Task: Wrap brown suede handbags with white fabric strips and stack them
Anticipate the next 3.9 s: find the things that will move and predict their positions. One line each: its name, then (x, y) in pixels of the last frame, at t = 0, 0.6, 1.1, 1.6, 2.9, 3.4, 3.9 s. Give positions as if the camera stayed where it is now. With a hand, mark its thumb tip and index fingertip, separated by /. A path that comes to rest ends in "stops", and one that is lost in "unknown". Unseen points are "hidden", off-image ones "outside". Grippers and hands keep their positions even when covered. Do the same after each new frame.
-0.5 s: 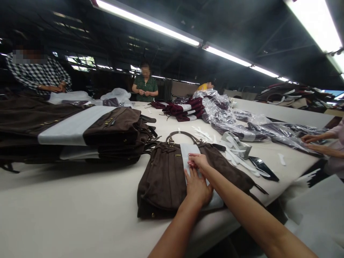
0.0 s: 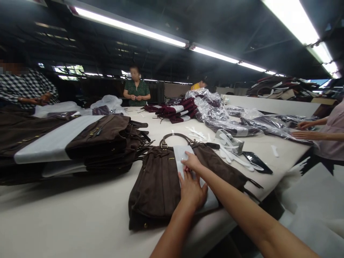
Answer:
brown suede handbag with white wrap: (183, 183) (183, 183) (183, 183) (183, 183) (197, 176) (192, 177) (188, 184)
left hand: (208, 182)/(197, 170) (207, 183)/(197, 167) (206, 183)/(200, 172) (204, 185)/(200, 174) (150, 187)/(142, 174) (149, 191)/(137, 192) (138, 202)/(133, 220)
right hand: (180, 162)/(184, 154) (188, 165)/(184, 159) (180, 160)/(180, 152) (180, 166)/(180, 155) (231, 179)/(228, 167) unknown

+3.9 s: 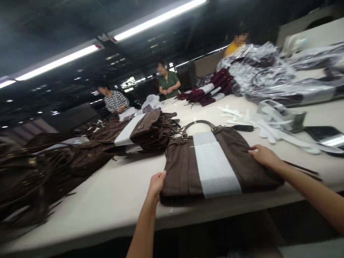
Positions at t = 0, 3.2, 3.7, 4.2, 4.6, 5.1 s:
brown suede handbag with white wrap: (214, 163) (130, 127) (131, 126) (139, 123) (155, 119) (153, 120)
stack of wrapped brown handbags: (137, 134) (137, 134) (135, 138) (144, 137) (159, 133) (158, 136)
right hand: (253, 151)/(254, 152) (170, 139)/(172, 135) (162, 149)/(162, 144) (175, 141)/(175, 138) (192, 132)/(192, 128) (160, 129)/(157, 124)

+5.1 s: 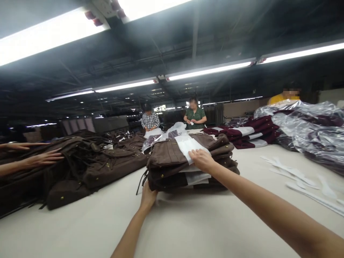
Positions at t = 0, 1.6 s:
right hand: (192, 162)/(190, 155) (211, 163)/(205, 154)

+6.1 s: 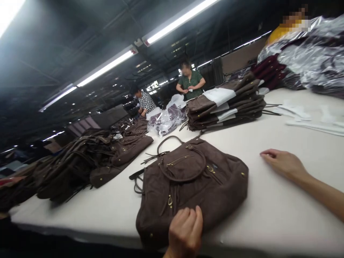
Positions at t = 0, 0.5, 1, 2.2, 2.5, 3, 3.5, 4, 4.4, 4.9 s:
brown suede handbag with brass buckles: (191, 188) (246, 227) (260, 232) (240, 219) (242, 218) (253, 222) (262, 231) (227, 183) (227, 185) (242, 159)
left hand: (195, 220)/(202, 208) outside (236, 256)/(249, 245) (206, 172)/(204, 162) (205, 168)/(201, 160) (210, 171)/(204, 163) outside (250, 198)/(246, 188) (332, 203)/(297, 174) (315, 192)/(287, 174)
right hand: (264, 155)/(262, 156) (281, 174)/(271, 161) (343, 205)/(321, 198) (245, 160)/(238, 153) (257, 159)/(246, 157) outside outside (293, 174)/(296, 178) (333, 196)/(309, 181) (333, 207)/(299, 181)

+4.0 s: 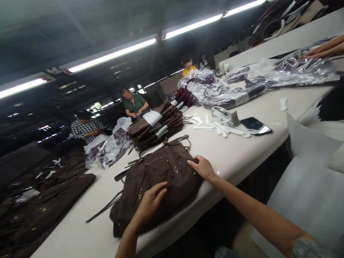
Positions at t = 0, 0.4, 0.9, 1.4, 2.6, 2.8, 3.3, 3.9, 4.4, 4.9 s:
brown suede handbag with brass buckles: (156, 185) (154, 187) (160, 164) (159, 165) (148, 188) (147, 189) (164, 177) (158, 187) (161, 184) (163, 183)
left hand: (167, 188)/(169, 182) (198, 169)/(189, 160) (193, 167)/(187, 162) (188, 175)/(189, 167) (187, 201)/(187, 182) (187, 201)/(186, 183) (200, 170)/(193, 162) (123, 209)/(121, 212) (126, 216)/(125, 215) (119, 226)/(130, 225)
right hand: (188, 161)/(193, 162) (200, 165)/(194, 162) (198, 171)/(190, 164) (175, 159)/(179, 152) (177, 156)/(176, 151) (177, 164)/(173, 157) (188, 160)/(187, 161) (167, 169)/(166, 170) (113, 203)/(126, 202) (114, 213)/(131, 205)

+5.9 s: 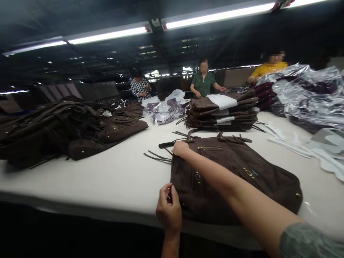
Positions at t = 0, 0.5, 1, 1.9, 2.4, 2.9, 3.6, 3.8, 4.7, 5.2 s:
brown suede handbag with brass buckles: (228, 179) (228, 180) (213, 176) (228, 177) (244, 181) (227, 178) (227, 172) (226, 175) (228, 175) (229, 174)
left hand: (173, 188)/(171, 186) (172, 188)/(173, 187) (171, 189)/(170, 184) (207, 208)/(201, 198) (215, 193)/(208, 185) (190, 186)/(194, 183) (191, 188)/(206, 184) (190, 192)/(207, 190) (200, 208)/(207, 189) (203, 201)/(219, 194)
right hand: (173, 151)/(176, 147) (179, 146)/(179, 140) (170, 159)/(173, 149) (281, 214)/(274, 193) (297, 194)/(291, 181) (278, 193)/(257, 183) (296, 197)/(276, 193) (298, 207)/(274, 197) (258, 201)/(246, 183) (277, 189)/(256, 186)

